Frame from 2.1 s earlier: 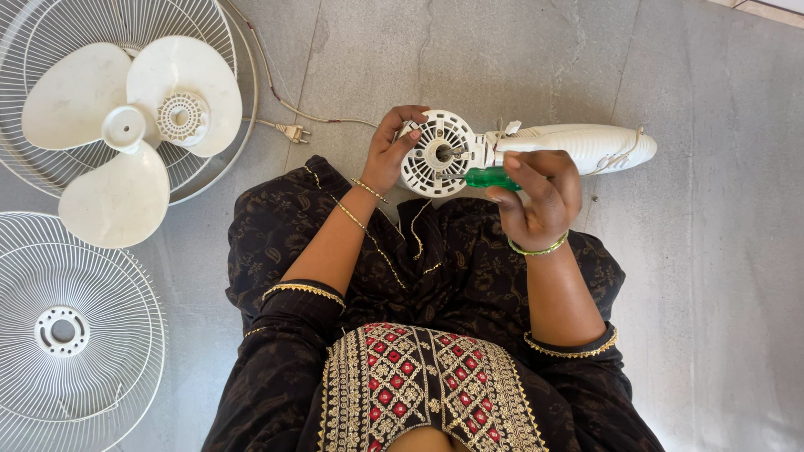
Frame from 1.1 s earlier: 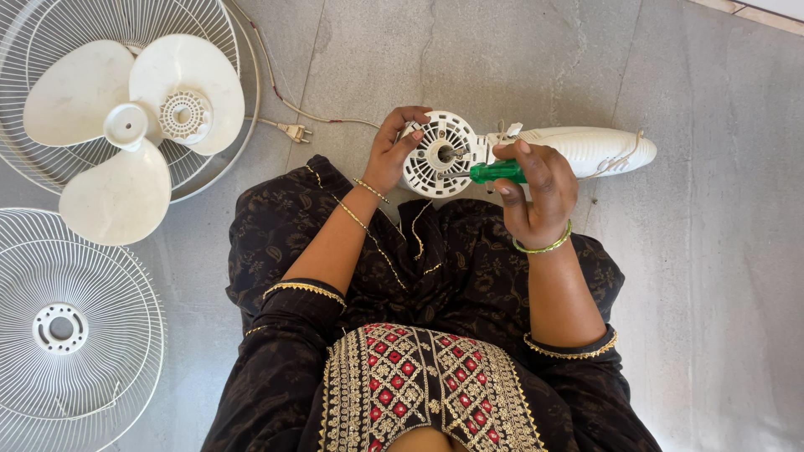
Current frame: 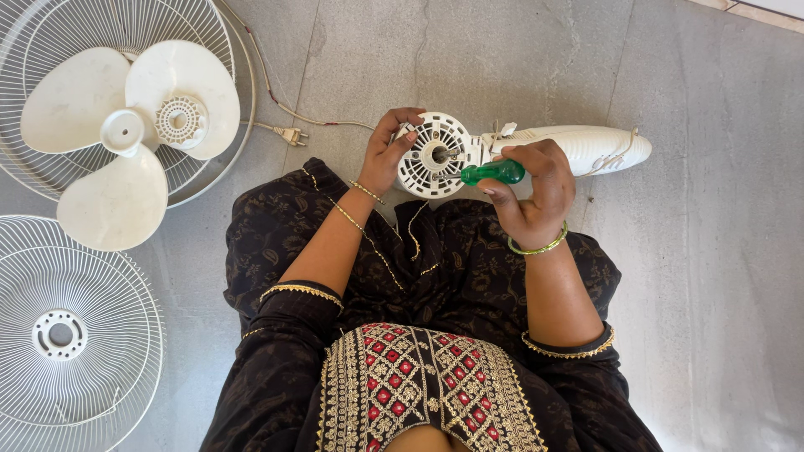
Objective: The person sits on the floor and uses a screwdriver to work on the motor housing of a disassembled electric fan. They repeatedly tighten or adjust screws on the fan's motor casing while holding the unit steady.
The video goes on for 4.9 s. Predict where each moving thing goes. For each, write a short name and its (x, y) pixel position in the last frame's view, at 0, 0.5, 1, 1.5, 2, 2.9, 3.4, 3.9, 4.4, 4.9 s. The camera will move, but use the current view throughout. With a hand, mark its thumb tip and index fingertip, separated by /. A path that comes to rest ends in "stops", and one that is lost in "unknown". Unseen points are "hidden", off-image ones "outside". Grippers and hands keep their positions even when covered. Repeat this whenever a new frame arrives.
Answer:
right hand: (479, 179)/(510, 147) (478, 178)/(511, 139) (489, 178)/(514, 149) (493, 177)/(508, 138) (477, 184)/(508, 148) (491, 172)/(521, 125) (488, 184)/(508, 140) (474, 187)/(508, 158) (476, 196)/(488, 168) (485, 178)/(516, 141)

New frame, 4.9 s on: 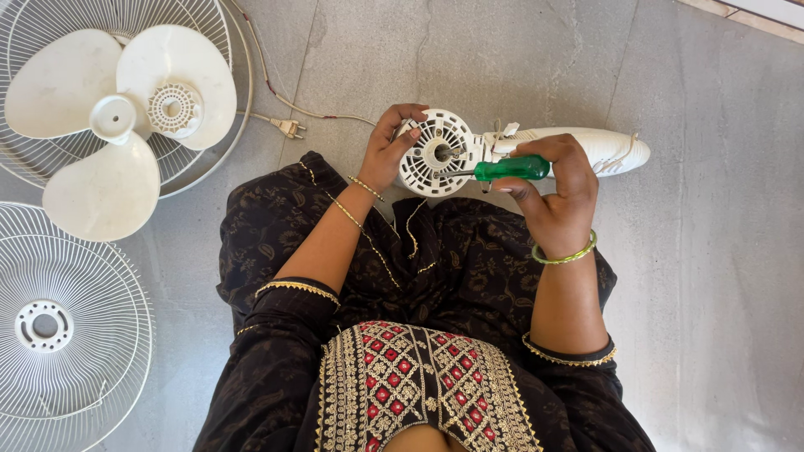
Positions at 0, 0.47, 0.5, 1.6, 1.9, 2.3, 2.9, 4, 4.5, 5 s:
green-handled screwdriver: (492, 171) (485, 187) (486, 185) (485, 171) (489, 166) (487, 172) (485, 180) (489, 172) (488, 170) (496, 164)
right hand: (492, 177)/(525, 141) (485, 198)/(503, 174) (482, 194)/(502, 172) (474, 178)/(515, 154) (504, 181)/(536, 129) (484, 176)/(526, 145) (493, 181)/(529, 167) (509, 174)/(519, 140) (498, 169)/(517, 148) (495, 150)/(531, 150)

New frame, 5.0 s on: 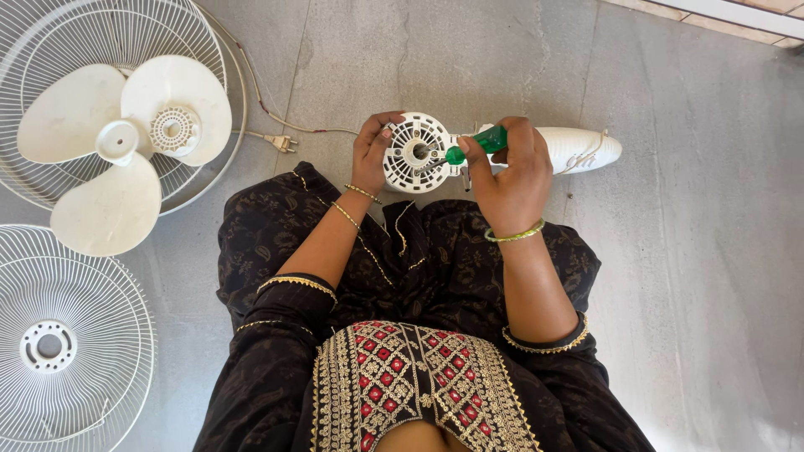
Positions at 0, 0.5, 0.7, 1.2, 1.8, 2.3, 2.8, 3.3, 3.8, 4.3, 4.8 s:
green-handled screwdriver: (466, 151) (458, 140) (454, 152) (473, 134) (468, 158) (455, 164) (502, 154) (632, 197) (613, 190) (622, 188) (635, 159)
small metal screw: (570, 196) (570, 196) (570, 196) (570, 196) (570, 196) (570, 196) (570, 196) (570, 196) (570, 196) (577, 196) (529, 144)
right hand: (464, 138)/(497, 135) (468, 132)/(478, 91) (449, 153)/(467, 129) (478, 142)/(506, 94) (453, 141)/(490, 128) (450, 162)/(464, 139) (510, 140)/(545, 130) (647, 183)/(664, 188) (620, 179)/(637, 181) (633, 175)/(649, 179) (680, 150)/(705, 149)

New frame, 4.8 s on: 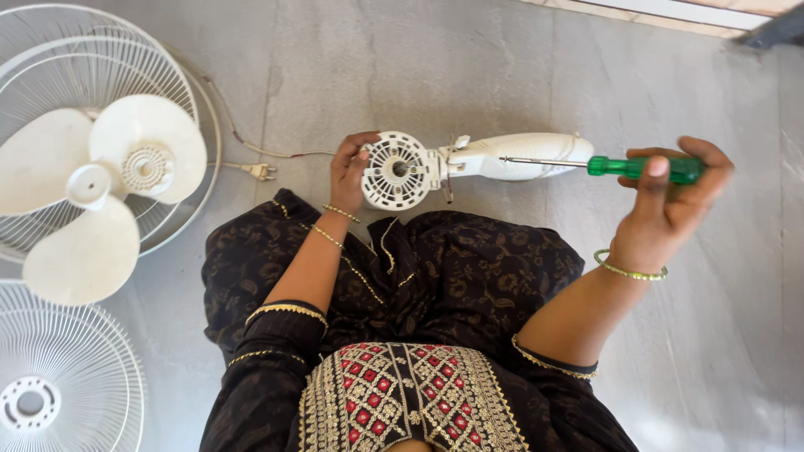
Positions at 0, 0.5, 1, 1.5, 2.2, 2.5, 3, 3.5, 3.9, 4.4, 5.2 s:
green-handled screwdriver: (608, 166) (422, 182) (427, 171) (427, 172) (430, 168) (429, 171) (428, 176) (396, 152) (406, 157) (405, 150) (417, 150)
small metal screw: (504, 158) (356, 170) (366, 162) stops
left hand: (367, 153)/(376, 142) (362, 145)/(369, 126) (363, 145)/(374, 127) (364, 146)/(376, 129) (364, 146)/(375, 129) (364, 147)/(375, 129) (377, 167)/(378, 127) (374, 166)/(377, 126) (372, 168)/(377, 128) (373, 164)/(378, 127) (360, 145)/(378, 127)
right hand: (650, 156)/(674, 153) (437, 192)/(469, 163) (438, 179)/(469, 153) (439, 178)/(467, 151) (443, 166)/(466, 150) (435, 168)/(464, 157) (431, 166)/(458, 169) (399, 158)/(408, 144) (408, 162)/(425, 141) (405, 151)/(415, 104) (418, 147)/(442, 112)

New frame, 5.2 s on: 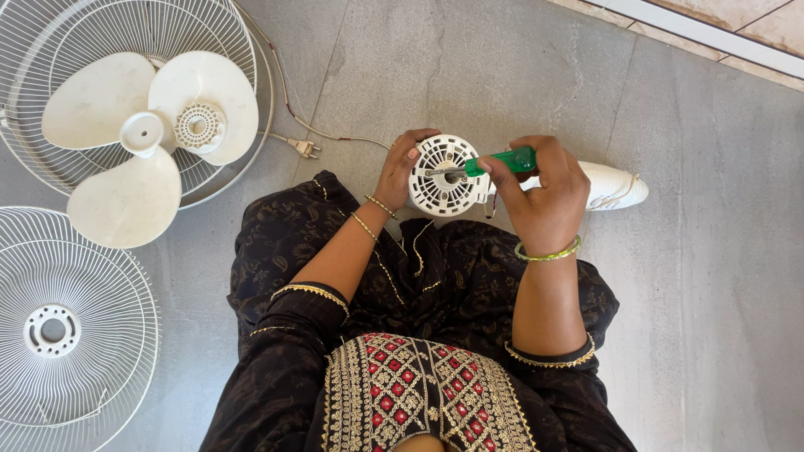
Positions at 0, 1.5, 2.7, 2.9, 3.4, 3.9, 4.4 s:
right hand: (485, 163)/(517, 133) (474, 160)/(520, 116) (490, 161)/(517, 109) (482, 159)/(515, 123) (494, 161)/(510, 127) (491, 160)/(514, 115) (487, 165)/(524, 135)

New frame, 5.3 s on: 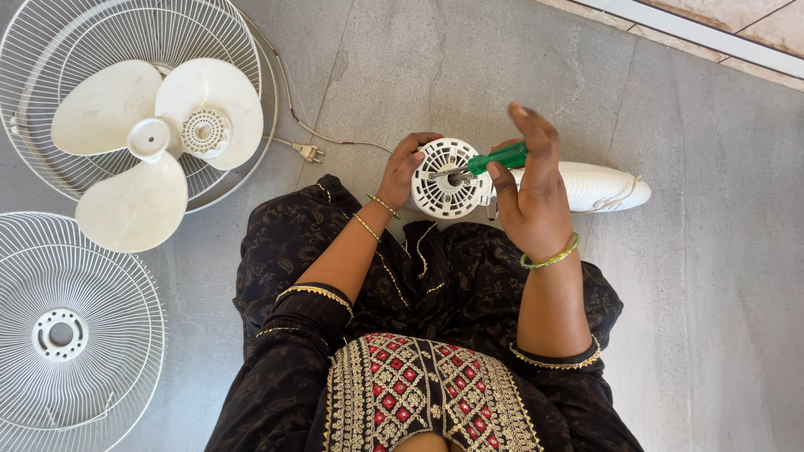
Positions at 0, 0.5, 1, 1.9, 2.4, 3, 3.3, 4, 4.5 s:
left hand: (421, 152)/(437, 140) (421, 151)/(437, 139) (421, 151)/(437, 140) (420, 152)/(436, 140) (420, 153)/(436, 141) (420, 155)/(438, 143) (420, 159)/(436, 139) (449, 187)/(448, 175) (451, 183)/(454, 182)
right hand: (489, 163)/(520, 120) (486, 171)/(514, 126) (492, 160)/(520, 114) (506, 152)/(530, 135) (498, 169)/(490, 137) (495, 155)/(527, 151) (479, 174)/(500, 141) (459, 169)/(503, 152) (492, 177)/(513, 153)

